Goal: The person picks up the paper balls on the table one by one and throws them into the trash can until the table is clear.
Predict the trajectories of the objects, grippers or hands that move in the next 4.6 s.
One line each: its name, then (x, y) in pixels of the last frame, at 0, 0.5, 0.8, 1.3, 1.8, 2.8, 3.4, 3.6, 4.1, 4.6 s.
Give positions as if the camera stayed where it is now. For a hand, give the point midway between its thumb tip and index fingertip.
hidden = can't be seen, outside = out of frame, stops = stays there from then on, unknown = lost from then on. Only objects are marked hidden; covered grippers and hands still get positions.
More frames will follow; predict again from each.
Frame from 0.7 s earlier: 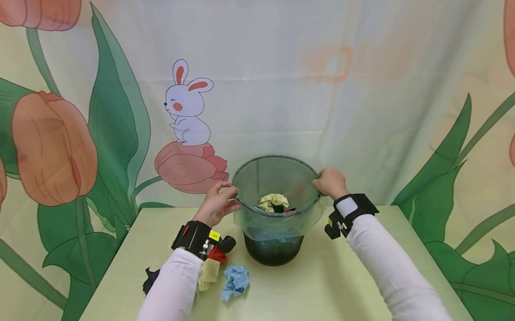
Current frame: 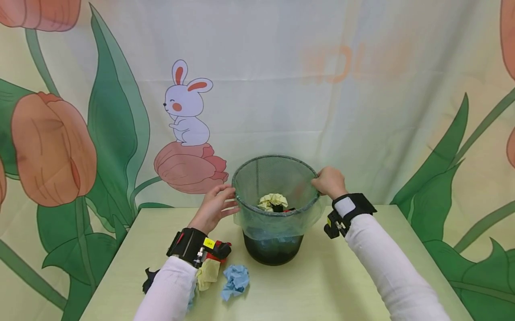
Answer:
left hand: (231, 184) (229, 197) (228, 209) (237, 233) (246, 253) (246, 266) (242, 271) (242, 272) (242, 270) (244, 266)

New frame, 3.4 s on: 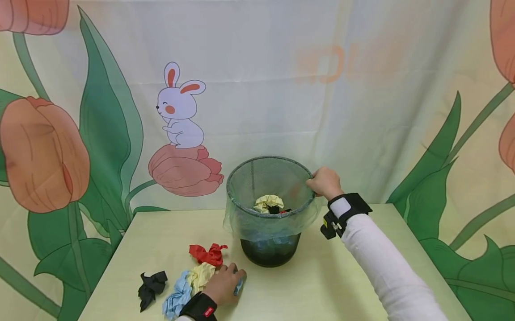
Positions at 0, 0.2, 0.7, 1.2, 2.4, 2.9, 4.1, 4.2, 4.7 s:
light blue crumpled paper ball: (238, 286) (238, 288) (239, 286) (241, 280) (259, 272) (265, 263) (276, 227) (276, 221) (279, 202)
left hand: (239, 273) (238, 274) (238, 272) (240, 268) (258, 263) (263, 252) (273, 220) (273, 216) (275, 201)

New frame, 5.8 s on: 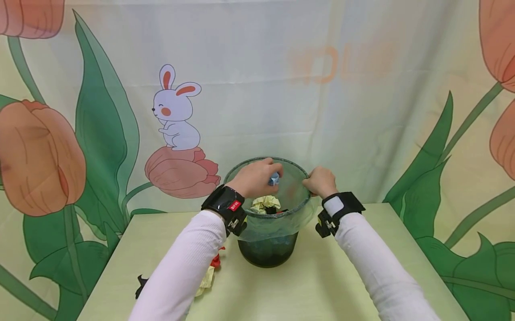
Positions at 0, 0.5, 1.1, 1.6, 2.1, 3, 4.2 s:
left hand: (271, 180) (269, 179) (262, 181) (249, 185) (237, 194) (219, 229) (196, 274)

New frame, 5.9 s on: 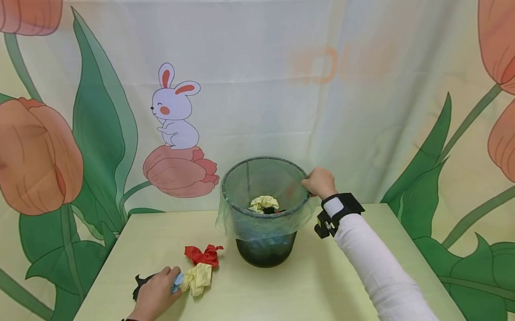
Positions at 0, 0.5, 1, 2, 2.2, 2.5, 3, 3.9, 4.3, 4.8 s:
light blue crumpled paper ball: (177, 282) (183, 267) (193, 245) (196, 215) (198, 208) (203, 196) (214, 182) (243, 173) (254, 174) (267, 176)
left hand: (184, 270) (189, 256) (198, 238) (200, 211) (201, 205) (205, 194) (215, 181) (241, 172) (251, 174) (262, 175)

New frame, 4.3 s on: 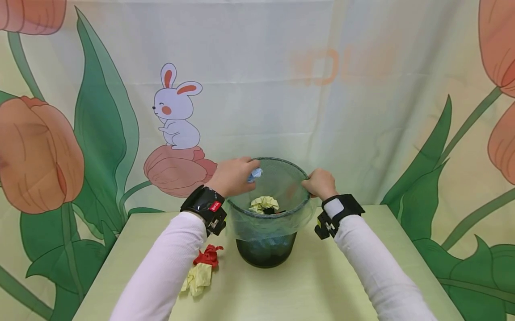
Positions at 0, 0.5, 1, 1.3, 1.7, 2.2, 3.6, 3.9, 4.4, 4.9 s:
light blue crumpled paper ball: (255, 174) (268, 176) (267, 179) (266, 182) (258, 212) stops
left hand: (252, 174) (262, 175) (264, 179) (265, 181) (265, 181) (255, 183) (214, 213) (213, 230) (210, 253) (210, 269)

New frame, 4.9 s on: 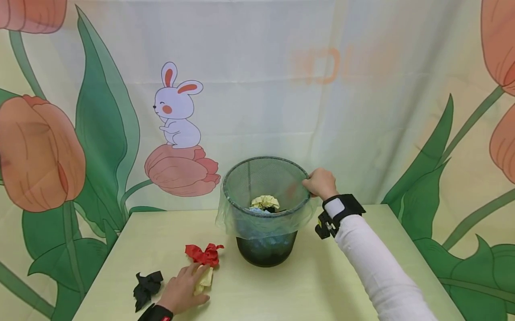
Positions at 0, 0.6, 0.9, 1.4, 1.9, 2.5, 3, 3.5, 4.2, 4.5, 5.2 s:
pale yellow crumpled paper ball: (204, 279) (206, 281) (205, 287) (203, 285) (202, 275) (203, 251) (201, 235) (201, 216) (202, 199) (207, 193) (222, 182)
left hand: (210, 268) (210, 273) (207, 275) (206, 274) (206, 264) (204, 243) (205, 229) (204, 213) (204, 199) (207, 192) (221, 182)

